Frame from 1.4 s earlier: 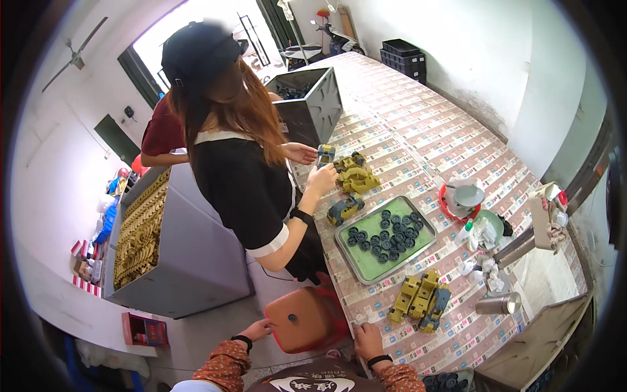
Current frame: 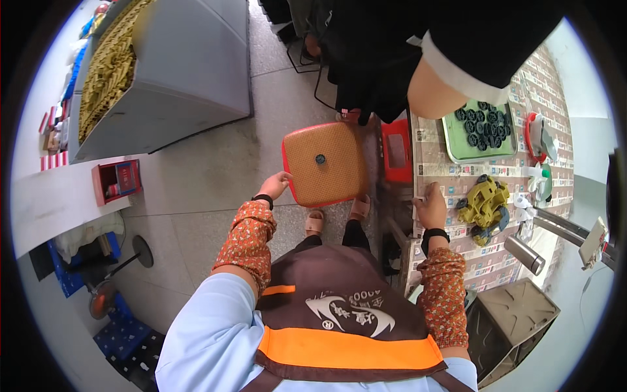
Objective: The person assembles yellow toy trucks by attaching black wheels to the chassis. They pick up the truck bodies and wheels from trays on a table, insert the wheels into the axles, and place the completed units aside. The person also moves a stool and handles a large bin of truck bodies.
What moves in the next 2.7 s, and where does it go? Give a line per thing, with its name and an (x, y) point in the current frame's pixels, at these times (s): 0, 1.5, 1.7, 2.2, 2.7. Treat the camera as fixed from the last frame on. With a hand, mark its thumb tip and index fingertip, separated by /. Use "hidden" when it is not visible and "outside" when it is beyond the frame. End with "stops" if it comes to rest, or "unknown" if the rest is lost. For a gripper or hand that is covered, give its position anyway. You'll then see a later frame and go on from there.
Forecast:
red plastic stool with woven tan seat: (325, 164) (321, 171) (290, 177) (268, 198) (272, 194)
black toy wheel: (320, 159) hidden hidden (340, 248) (403, 278)
left hand: (287, 183)/(290, 178) (290, 181)/(280, 172) (263, 190)/(261, 181) (234, 209)/(233, 204) (227, 204)/(227, 193)
right hand: (415, 200)/(429, 191) (319, 178)/(316, 168) (317, 195)/(318, 185) (335, 253)/(340, 243) (397, 278)/(408, 269)

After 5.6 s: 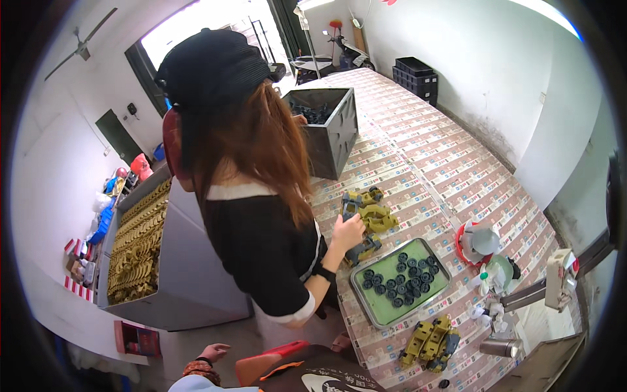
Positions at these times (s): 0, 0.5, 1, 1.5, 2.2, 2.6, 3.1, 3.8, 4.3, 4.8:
left hand: (227, 353)/(230, 349) (214, 380)/(216, 376) (214, 383)/(217, 378) outside/(217, 389) (235, 332)/(239, 330) (230, 331)/(234, 325) (163, 288)/(163, 282) (180, 291)/(175, 279) (171, 292)/(173, 281) (166, 291)/(162, 275)
right hand: (400, 374)/(415, 371) (398, 390)/(424, 389) (404, 387)/(420, 386) (421, 387)/(431, 385) outside outside (353, 369)/(357, 360) (248, 307)/(251, 301) (192, 279)/(191, 274) (207, 278)/(209, 275)

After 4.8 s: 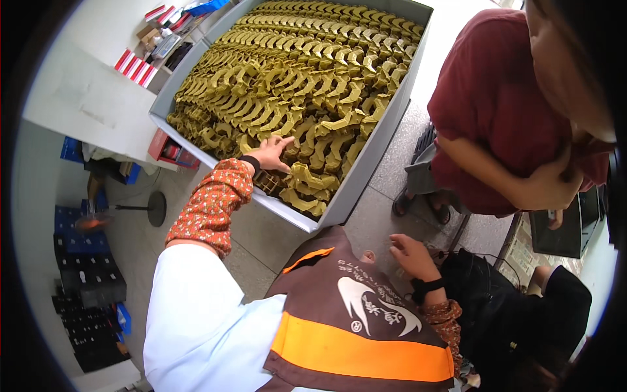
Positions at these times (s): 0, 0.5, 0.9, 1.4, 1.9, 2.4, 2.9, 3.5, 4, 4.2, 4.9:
bunch of yellow truck bodies: (320, 145) (320, 145) (320, 145) (320, 145) (320, 145) (288, 131) (286, 128) (284, 133) (290, 132) stops
left hand: (288, 172)/(292, 139) (276, 170)/(294, 147) (262, 145)/(263, 114) (264, 130)/(251, 108) (262, 131)/(260, 125) (270, 128)/(259, 136) (266, 125)/(259, 129) (268, 127)/(272, 130) (266, 128)/(277, 127) (270, 126)/(279, 125) (272, 131)/(280, 130)
right hand: (392, 248)/(393, 236) (330, 176)/(332, 167) (300, 157)/(319, 132) (317, 150)/(344, 142) (310, 151)/(333, 146) (325, 148)/(346, 145) (323, 147)/(343, 146) (326, 138)/(340, 151) (333, 141)/(345, 150) (328, 145)/(349, 157) (322, 148)/(345, 147)

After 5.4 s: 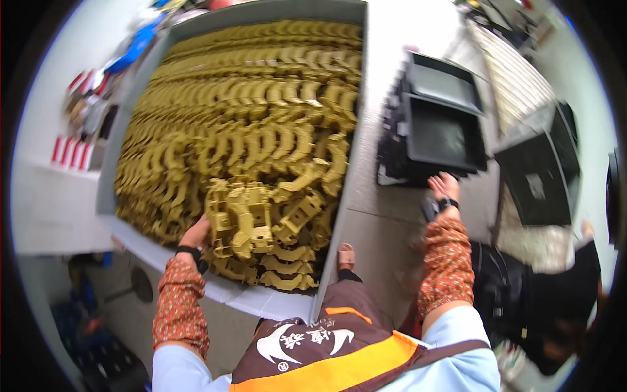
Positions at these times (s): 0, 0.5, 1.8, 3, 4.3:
bunch of yellow truck bodies: (240, 218) (235, 227) (250, 212) (229, 200) (236, 225)
black plastic tray: (446, 134) (441, 133) (348, 145) (365, 298) (441, 149)
left hand: (216, 218)/(221, 210) (217, 220)/(217, 213) (230, 218)/(226, 201) (209, 205)/(217, 206) (217, 255)/(199, 240)
right hand: (437, 170)/(437, 171) (431, 155)/(428, 161) (428, 180)/(425, 182) (359, 334)/(354, 333) (431, 173)/(428, 179)

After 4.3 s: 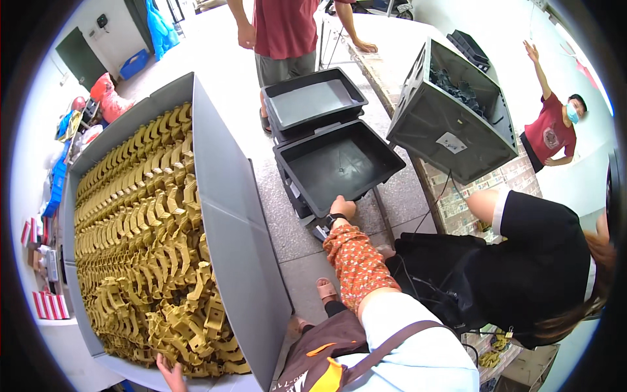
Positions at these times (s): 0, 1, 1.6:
left hand: (178, 362)/(162, 352) (216, 320)/(202, 307) (327, 126)/(312, 127)
right hand: (339, 196)/(341, 202) (317, 149)/(315, 152) (318, 121)/(324, 127)

